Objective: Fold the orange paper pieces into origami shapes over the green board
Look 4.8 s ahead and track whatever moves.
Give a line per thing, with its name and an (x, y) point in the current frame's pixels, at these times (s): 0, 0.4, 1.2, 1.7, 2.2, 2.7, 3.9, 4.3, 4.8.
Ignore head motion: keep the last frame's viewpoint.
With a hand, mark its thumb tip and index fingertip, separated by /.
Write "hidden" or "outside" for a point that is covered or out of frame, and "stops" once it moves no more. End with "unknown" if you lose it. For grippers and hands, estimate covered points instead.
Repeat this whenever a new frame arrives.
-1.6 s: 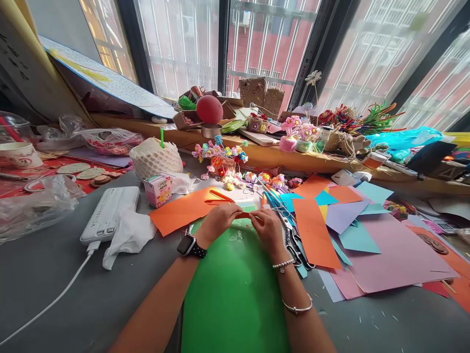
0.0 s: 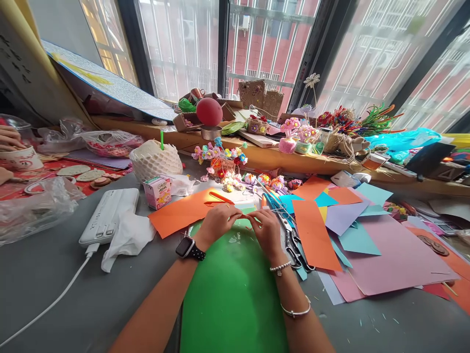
small orange folded paper: (245, 217) (248, 212) (249, 214) (252, 208) (247, 215) (246, 206) (252, 211) (249, 213) (247, 221)
left hand: (241, 215)/(242, 215) (233, 207)/(235, 207) (241, 214)/(241, 215) (232, 206)/(234, 207) (241, 214)/(241, 216) (240, 206)/(241, 209) (255, 221)/(254, 213) (250, 213)/(251, 208) (249, 211)/(237, 220)
right hand: (248, 216)/(246, 217) (255, 214)/(252, 216) (260, 212)/(259, 211) (260, 213)/(258, 214) (257, 214)/(255, 216) (261, 208)/(257, 211) (256, 210)/(254, 215) (259, 209)/(258, 208) (256, 211)/(255, 202)

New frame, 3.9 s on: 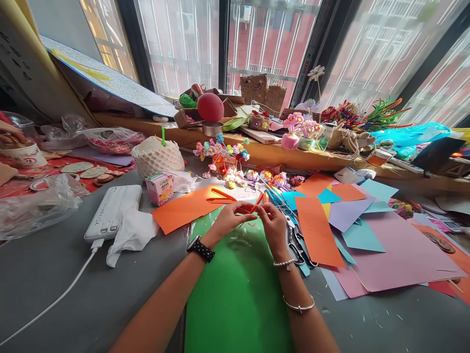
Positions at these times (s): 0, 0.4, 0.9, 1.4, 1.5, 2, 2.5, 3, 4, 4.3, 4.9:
small orange folded paper: (254, 208) (251, 210) (249, 218) (248, 216) (248, 216) (247, 217) (247, 220) (248, 227) (244, 234) stops
left hand: (258, 218)/(256, 210) (253, 210)/(253, 205) (251, 208)/(240, 217) (247, 203)/(239, 214) (247, 202)/(240, 215) (247, 200)/(245, 208) (248, 204)/(248, 206) (253, 213)/(251, 210) (251, 222)/(244, 208) (249, 217)/(241, 207) (249, 217)/(241, 207)
right hand: (259, 207)/(256, 212) (261, 206)/(260, 205) (259, 208)/(258, 199) (258, 209)/(252, 199) (258, 210)/(251, 199) (258, 211)/(249, 199) (255, 208)/(249, 202) (255, 209)/(253, 209) (251, 212)/(250, 216) stops

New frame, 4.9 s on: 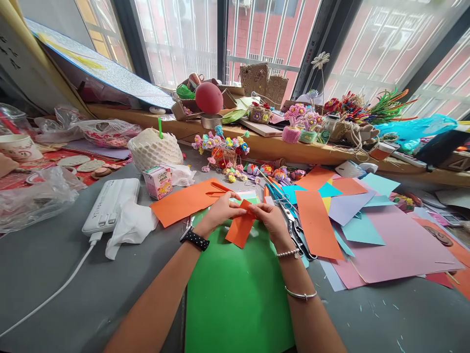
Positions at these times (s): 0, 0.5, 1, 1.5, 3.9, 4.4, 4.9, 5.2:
small orange folded paper: (242, 226) (243, 225) (242, 226) (241, 227) (245, 195) (248, 187) stops
right hand: (249, 206)/(249, 210) (249, 206)/(249, 211) (251, 205)/(249, 210) (252, 204)/(250, 212) (261, 200)/(260, 205) (263, 199)/(262, 201) (266, 197)/(262, 196) (254, 206)/(249, 200)

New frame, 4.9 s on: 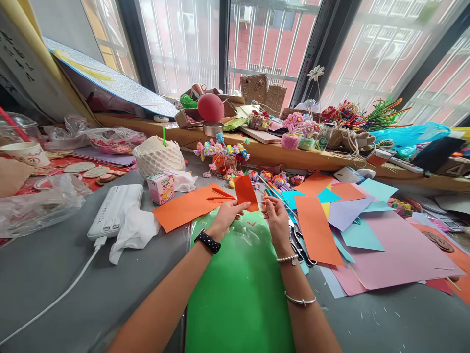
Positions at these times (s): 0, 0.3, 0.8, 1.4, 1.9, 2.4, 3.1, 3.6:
small orange folded paper: (246, 193) (248, 195) (249, 195) (256, 195) (254, 197) (252, 194) (247, 195) (239, 195)
left hand: (252, 203)/(248, 208) (251, 202)/(247, 210) (249, 203)/(245, 206) (253, 208)/(245, 200) (255, 210)/(248, 202) (255, 211)/(246, 201) (259, 213)/(251, 204) (252, 206)/(240, 203)
right hand: (266, 203)/(262, 202) (254, 211)/(250, 206) (251, 212)/(247, 209) (256, 208)/(255, 210) (259, 206)/(258, 209) (257, 206)/(261, 201) (259, 206)/(256, 214) (255, 208)/(252, 213)

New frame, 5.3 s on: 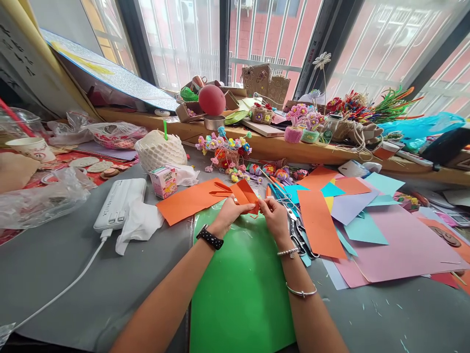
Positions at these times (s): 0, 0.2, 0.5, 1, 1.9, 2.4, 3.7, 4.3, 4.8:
small orange folded paper: (245, 195) (241, 191) (241, 191) (245, 195) (253, 209) (254, 212) (249, 212) (252, 216) (252, 216)
right hand: (260, 200)/(259, 210) (256, 202)/(254, 210) (255, 202)/(256, 213) (260, 200)/(259, 208) (261, 200)/(260, 203) (263, 200)/(262, 195) (259, 204)/(252, 201) (262, 199)/(258, 201) (260, 199)/(257, 202)

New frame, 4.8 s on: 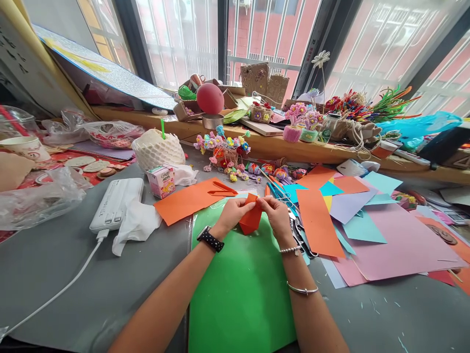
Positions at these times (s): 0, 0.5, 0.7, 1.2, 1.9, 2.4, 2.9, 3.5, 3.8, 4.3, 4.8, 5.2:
small orange folded paper: (251, 216) (249, 216) (249, 216) (250, 217) (249, 217) (249, 216) (256, 205) (248, 190) (249, 190) (248, 189) (249, 192) (254, 191)
left hand: (256, 204)/(255, 210) (256, 203)/(252, 211) (256, 204)/(252, 212) (256, 206)/(254, 213) (255, 205)/(251, 211) (255, 204)/(252, 210) (251, 197)/(244, 190) (255, 200)/(252, 202) (256, 200)/(250, 206) (251, 197)/(251, 200) stops
right hand: (259, 199)/(256, 202) (258, 202)/(255, 203) (257, 203)/(256, 203) (257, 202)/(257, 205) (258, 200)/(261, 208) (257, 200)/(262, 214) (269, 197)/(269, 201) (259, 201)/(261, 209) (259, 201)/(263, 211) (254, 205)/(253, 209) (262, 201)/(257, 196) (256, 205)/(252, 203)

